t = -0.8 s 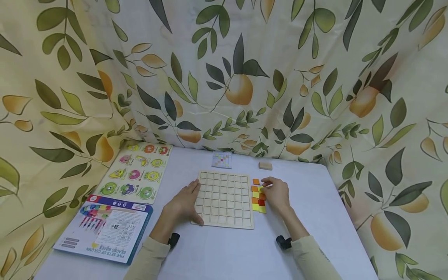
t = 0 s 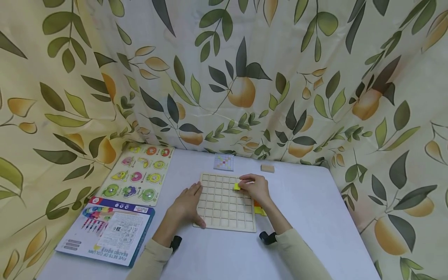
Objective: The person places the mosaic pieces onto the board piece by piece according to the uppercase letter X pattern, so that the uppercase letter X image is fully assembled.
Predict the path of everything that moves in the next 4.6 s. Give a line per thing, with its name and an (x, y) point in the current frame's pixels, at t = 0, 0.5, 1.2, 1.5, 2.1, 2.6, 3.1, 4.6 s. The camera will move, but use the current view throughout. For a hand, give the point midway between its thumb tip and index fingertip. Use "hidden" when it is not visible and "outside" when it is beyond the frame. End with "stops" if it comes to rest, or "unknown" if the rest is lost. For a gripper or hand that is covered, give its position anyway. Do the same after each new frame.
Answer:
yellow square mosaic tile: (237, 187) (223, 183) (214, 181) stops
right hand: (247, 181) (233, 178) (223, 176) (222, 176) (222, 179) (235, 179) (259, 187) (264, 190)

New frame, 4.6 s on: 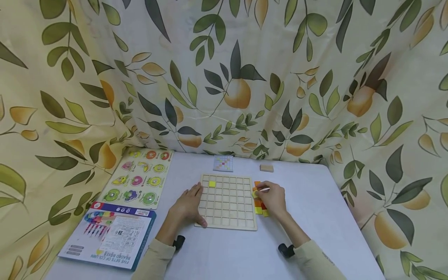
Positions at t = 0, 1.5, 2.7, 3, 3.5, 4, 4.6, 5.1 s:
yellow square mosaic tile: (256, 194) (218, 190) stops
red square mosaic tile: (263, 207) (263, 207) (263, 207) (263, 207) (263, 207) (266, 206) (265, 205) (249, 198)
right hand: (263, 189) (227, 186) (254, 189) (267, 194) (272, 204) (274, 205) (272, 203) (259, 193)

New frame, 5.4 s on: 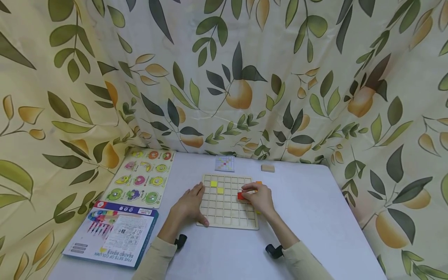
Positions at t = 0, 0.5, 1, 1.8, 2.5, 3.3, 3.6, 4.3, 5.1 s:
red square mosaic tile: (241, 196) (229, 198) stops
yellow square mosaic tile: (260, 210) (260, 210) (260, 210) (260, 210) (260, 210) (260, 210) (259, 210) (260, 208) (245, 203)
right hand: (250, 191) (238, 193) (235, 195) (236, 195) (255, 187) (271, 204) (272, 206) (270, 203) (254, 198)

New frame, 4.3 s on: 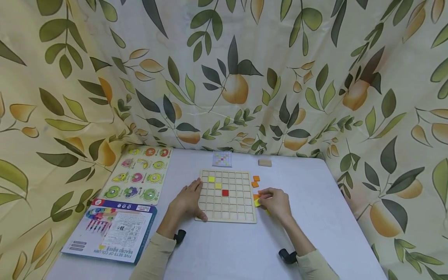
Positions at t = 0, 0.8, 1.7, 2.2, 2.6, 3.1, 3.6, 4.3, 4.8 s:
yellow square mosaic tile: (258, 202) (242, 198) (233, 200) stops
right hand: (267, 197) (252, 192) (242, 195) (242, 196) (246, 194) (260, 192) (275, 200) (277, 208) (272, 199)

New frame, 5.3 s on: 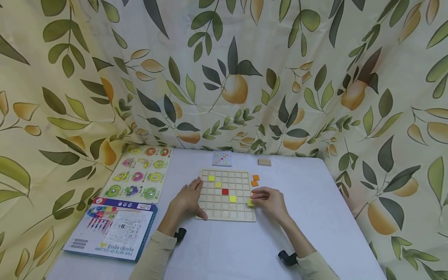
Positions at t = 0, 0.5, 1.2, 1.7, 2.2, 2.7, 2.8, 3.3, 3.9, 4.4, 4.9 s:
yellow square mosaic tile: (251, 202) (241, 205) stops
orange square mosaic tile: (256, 196) (256, 196) (256, 196) (256, 196) (256, 196) (257, 197) (257, 197) (255, 190) (245, 182) (240, 180) (238, 180)
right hand: (260, 197) (250, 199) (249, 201) (259, 193) (262, 191) (264, 195) (264, 195) (264, 186) (254, 177) (249, 175) (247, 177)

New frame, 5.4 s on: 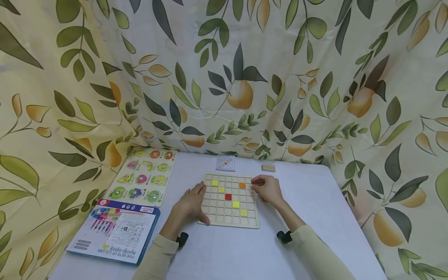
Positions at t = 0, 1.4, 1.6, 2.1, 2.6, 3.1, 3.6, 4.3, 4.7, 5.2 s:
orange square mosaic tile: hidden (265, 199) (264, 197) (257, 191) (243, 190) (236, 190) stops
right hand: (259, 184) (272, 195) (272, 193) (265, 187) (251, 185) (245, 185) (245, 187) (263, 185) (266, 188) (266, 189)

